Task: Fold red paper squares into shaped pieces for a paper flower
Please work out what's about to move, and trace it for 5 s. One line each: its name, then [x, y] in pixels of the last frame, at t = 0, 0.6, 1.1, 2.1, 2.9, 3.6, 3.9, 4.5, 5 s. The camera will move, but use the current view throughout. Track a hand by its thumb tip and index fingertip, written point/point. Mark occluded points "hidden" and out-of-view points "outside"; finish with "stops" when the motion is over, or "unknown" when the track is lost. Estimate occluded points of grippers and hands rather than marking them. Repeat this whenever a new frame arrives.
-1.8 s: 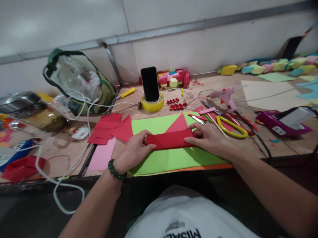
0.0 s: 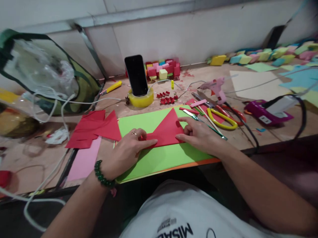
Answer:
left hand: [145, 143]/[158, 141] [143, 146]/[158, 144] [137, 148]/[157, 142] [140, 151]/[150, 148] [140, 151]/[154, 146] [140, 155]/[149, 151] [140, 155]/[149, 151] [137, 158]/[147, 151] [153, 149]/[153, 146]
right hand: [178, 135]/[176, 124] [177, 136]/[177, 124] [177, 134]/[177, 124] [177, 134]/[179, 123] [180, 134]/[178, 124] [164, 149]/[158, 146] [164, 154]/[162, 154] [200, 144]/[187, 145] [201, 138]/[190, 130]

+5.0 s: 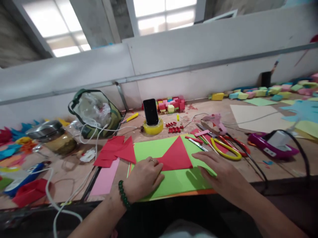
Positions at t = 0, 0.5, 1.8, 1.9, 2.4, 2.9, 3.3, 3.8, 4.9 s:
red folded paper sheet: [175, 157] [174, 155] [171, 159] [172, 157] [172, 161] [179, 160] [181, 160] [184, 164] [188, 163]
green craft knife: [201, 147] [201, 147] [201, 147] [201, 147] [201, 147] [208, 154] [236, 158] [229, 166] [223, 184]
left hand: [161, 172]/[161, 171] [153, 164]/[162, 159] [164, 190]/[166, 175] [170, 202]/[166, 175] [157, 204]/[160, 182] [162, 179]/[162, 164] [178, 172]/[170, 163] [177, 178]/[170, 167] [195, 186]/[199, 172]
right hand: [202, 165]/[191, 157] [194, 162]/[191, 140] [187, 172]/[178, 170] [176, 185]/[169, 174] [194, 175]/[187, 171] [217, 161]/[219, 161] [251, 170]/[245, 166] [239, 173]/[234, 169] [238, 189]/[224, 180]

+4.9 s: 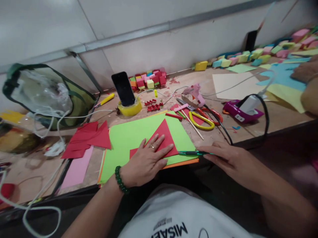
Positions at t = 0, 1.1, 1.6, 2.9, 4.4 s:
green craft knife: [193, 153] [193, 156] [187, 157] [181, 160] [179, 163]
right hand: [206, 155]/[196, 149] [211, 159]/[198, 152] [204, 159]/[193, 153] [202, 162]/[190, 156] [198, 165]/[187, 157]

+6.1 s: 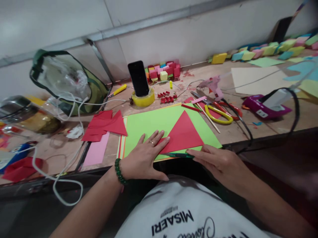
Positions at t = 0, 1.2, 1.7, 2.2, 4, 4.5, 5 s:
red paper strip: hidden hidden [147, 126] [147, 128] [142, 131] [98, 120] [96, 125]
green craft knife: [181, 155] [190, 178] [214, 123] [213, 115] stops
left hand: [169, 182]/[170, 137] [163, 166]/[168, 140] [158, 146]/[145, 134] [153, 141]/[145, 138] [137, 141]/[132, 136] [97, 128]/[95, 117] [103, 128]/[95, 120]
right hand: [198, 158]/[187, 151] [205, 158]/[191, 152] [211, 132]/[209, 125] [190, 153]/[185, 135] unknown

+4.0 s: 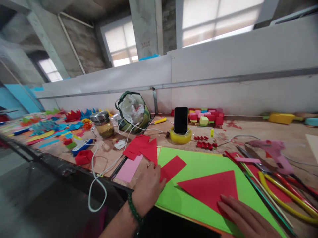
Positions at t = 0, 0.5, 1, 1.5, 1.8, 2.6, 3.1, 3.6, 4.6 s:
red folded paper sheet: hidden hidden [215, 191] [216, 192] [208, 192] [215, 203] [211, 220] [199, 215] [197, 184]
red paper strip: [172, 169] [142, 144] [138, 147] [133, 152] stops
left hand: [164, 178]/[160, 169] [139, 150]/[140, 141] [142, 152]/[138, 142] [196, 193]/[194, 174] [196, 193]/[195, 182] [192, 195]/[192, 188] [190, 197]/[188, 210] [162, 189]/[162, 194] [203, 221]/[200, 197]

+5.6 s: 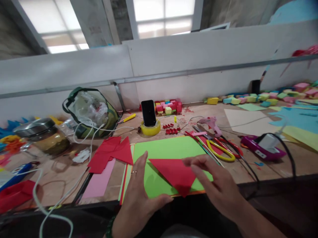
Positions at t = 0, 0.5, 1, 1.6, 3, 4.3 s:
red folded paper sheet: [176, 173] [180, 184] [166, 174] [174, 182] [177, 175] [181, 178]
left hand: [166, 191]/[145, 155] [162, 186]/[150, 158] [167, 178]/[163, 158] [157, 173]/[159, 158] [186, 225]/[179, 178] [166, 175]/[163, 170]
right hand: [190, 170]/[185, 165] [189, 191]/[181, 195] [177, 192]/[171, 190] [178, 187]/[176, 188] [203, 201]/[182, 176] [175, 170]/[187, 168]

